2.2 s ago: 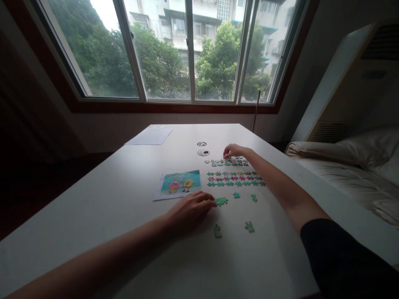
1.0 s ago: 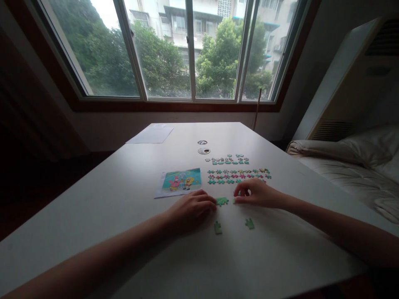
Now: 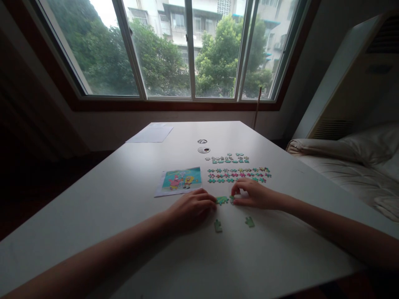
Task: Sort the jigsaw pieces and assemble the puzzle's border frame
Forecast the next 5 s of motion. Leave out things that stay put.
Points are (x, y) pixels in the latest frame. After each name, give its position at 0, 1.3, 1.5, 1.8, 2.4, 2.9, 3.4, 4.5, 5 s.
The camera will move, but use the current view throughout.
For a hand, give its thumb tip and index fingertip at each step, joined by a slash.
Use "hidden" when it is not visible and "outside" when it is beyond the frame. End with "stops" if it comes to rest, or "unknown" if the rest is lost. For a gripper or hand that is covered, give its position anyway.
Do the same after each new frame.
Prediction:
green edge puzzle piece: hidden (254, 194) (248, 196) (244, 197) (246, 196) (246, 196) (246, 196) (246, 196) hidden
green edge puzzle piece: (229, 154) (229, 154) (229, 154) (229, 154) (229, 154) (229, 154) (231, 151) (251, 182) (243, 197)
left hand: (212, 210)/(218, 213) (213, 207)/(220, 210) (214, 207)/(220, 210) (214, 207)/(220, 211) (213, 207)/(219, 210) (214, 202)/(222, 203) (212, 203)/(221, 204) (213, 204)/(219, 207) (216, 207)/(225, 211)
right hand: (235, 203)/(234, 197) (257, 197)/(255, 193) (252, 200)/(249, 195) (248, 201)/(246, 196) (246, 177)/(244, 176) (236, 153)/(231, 151) (233, 154)/(228, 153) (250, 185)/(250, 184) (244, 196)/(242, 195)

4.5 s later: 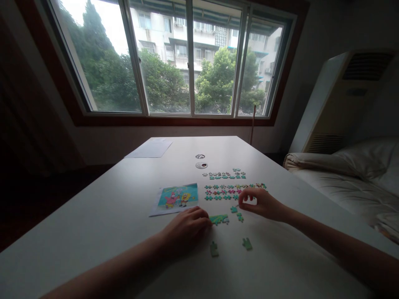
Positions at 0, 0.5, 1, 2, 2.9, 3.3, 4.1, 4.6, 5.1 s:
teal corner puzzle piece: (234, 210) (234, 210) (234, 210) (234, 210) (234, 210) (234, 210) (240, 212) stops
green edge puzzle piece: (241, 203) (235, 219) (234, 222) (232, 221) (232, 221) (231, 221) (228, 217) stops
right hand: (241, 206)/(241, 205) (236, 217)/(234, 215) (237, 219)/(234, 220) (244, 228)/(242, 220) (242, 227)/(240, 220) (241, 226)/(240, 220) (245, 214)/(244, 214) (247, 216)/(246, 214) (245, 193)/(245, 194)

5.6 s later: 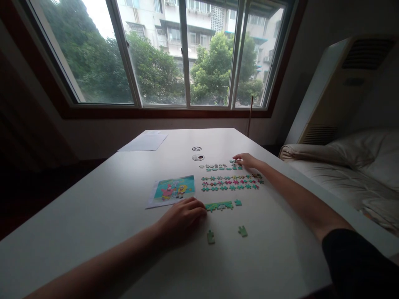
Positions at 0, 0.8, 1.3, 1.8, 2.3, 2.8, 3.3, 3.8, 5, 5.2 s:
teal-green edge puzzle piece: (236, 161) (233, 163) (241, 189) (233, 203) (232, 205) (234, 207) (231, 205) stops
teal-green edge puzzle piece: (231, 161) (231, 161) (231, 161) (231, 161) (231, 161) (231, 161) (231, 161) (230, 161) (233, 181) (236, 187)
right hand: (237, 161)/(233, 160) (234, 165)/(232, 165) (241, 192)/(241, 190) (235, 203)/(234, 202) (235, 204)/(234, 204) (235, 201)/(235, 202) (238, 176)/(238, 177) (232, 162)/(229, 160) (236, 181)/(230, 178) (239, 189)/(235, 190)

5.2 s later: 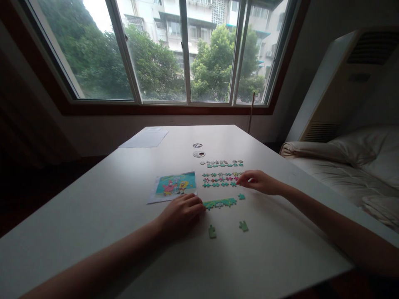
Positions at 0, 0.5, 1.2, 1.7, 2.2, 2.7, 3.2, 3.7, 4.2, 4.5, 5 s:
green edge puzzle piece: (214, 204) (215, 205) (216, 205) (216, 205) (216, 205) (216, 205) (216, 205) (218, 205) (221, 204) (220, 199) (219, 197)
green edge puzzle piece: (221, 203) (221, 203) (222, 203) (222, 203) (222, 203) (222, 203) (222, 203) (224, 204) (226, 203) (225, 199) (225, 197)
teal-green edge puzzle piece: (238, 183) (239, 193) (236, 200) (239, 201) (239, 201) (239, 201) (239, 201) (240, 202) (242, 201) (241, 196) (241, 194)
left hand: (199, 212)/(205, 214) (195, 215)/(201, 216) (196, 217)/(202, 217) (196, 217)/(203, 217) (198, 217)/(204, 217) (199, 217)/(205, 217) (199, 217)/(205, 218) (200, 219)/(208, 217) (202, 218)/(212, 213) (202, 216)/(211, 206) (208, 235)/(217, 226)
right hand: (242, 185)/(238, 186) (241, 196)/(239, 194) (238, 199)/(236, 200) (243, 196)/(239, 191) (249, 193)/(243, 195) (249, 202)/(248, 197) (248, 205)/(245, 199) (246, 200)/(245, 198) (252, 204)/(248, 198) (249, 200)/(246, 195) (249, 212)/(247, 207)

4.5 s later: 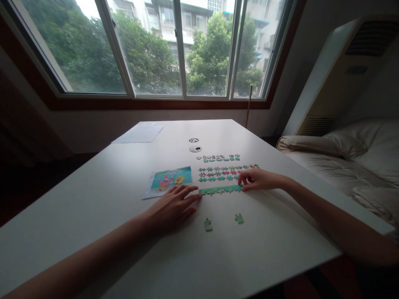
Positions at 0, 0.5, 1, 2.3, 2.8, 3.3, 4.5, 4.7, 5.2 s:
light green corner puzzle piece: (239, 218) (239, 218) (248, 210) (244, 207) stops
teal edge puzzle piece: (237, 159) (237, 159) (237, 159) (237, 159) (238, 157) (236, 157) (216, 211) (215, 213) (212, 213)
left hand: (193, 208)/(203, 198) (198, 227)/(208, 217) (202, 244)/(213, 226) (194, 205)/(195, 211) (192, 203)/(192, 209) (190, 206)/(191, 214) (190, 244)/(204, 228) stops
right hand: (243, 191)/(240, 186) (241, 203)/(240, 198) (252, 217)/(250, 208) (243, 161)/(242, 161) (237, 161)/(238, 158) (234, 161)/(234, 158) (221, 217)/(219, 209) (220, 216)/(219, 211) (217, 218)/(215, 211)

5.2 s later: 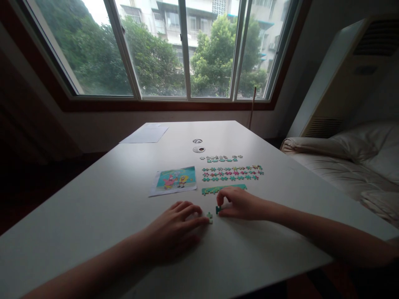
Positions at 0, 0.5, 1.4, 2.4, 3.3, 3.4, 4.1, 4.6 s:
light green corner puzzle piece: (209, 218) (211, 220) (212, 221) (209, 220) (209, 220) (210, 220) (213, 226) (213, 226)
teal edge puzzle piece: (218, 210) (210, 211) (211, 213) (208, 211) (208, 211) (209, 211) (212, 216) (213, 217)
teal edge puzzle piece: (224, 160) (224, 160) (224, 160) (224, 160) (221, 161) (219, 163) (211, 206) (211, 206)
left hand: (197, 238)/(210, 224) (199, 239)/(212, 224) (199, 239)/(212, 225) (197, 239)/(211, 225) (197, 239)/(211, 226) (196, 240)/(212, 226) (198, 247)/(216, 231) (199, 246)/(216, 230)
right hand: (222, 214)/(220, 208) (214, 210)/(212, 208) (213, 211)/(212, 211) (227, 160)/(225, 160) (223, 164)/(220, 161) (220, 165)/(215, 160) (212, 210)/(213, 208) (212, 210)/(212, 205)

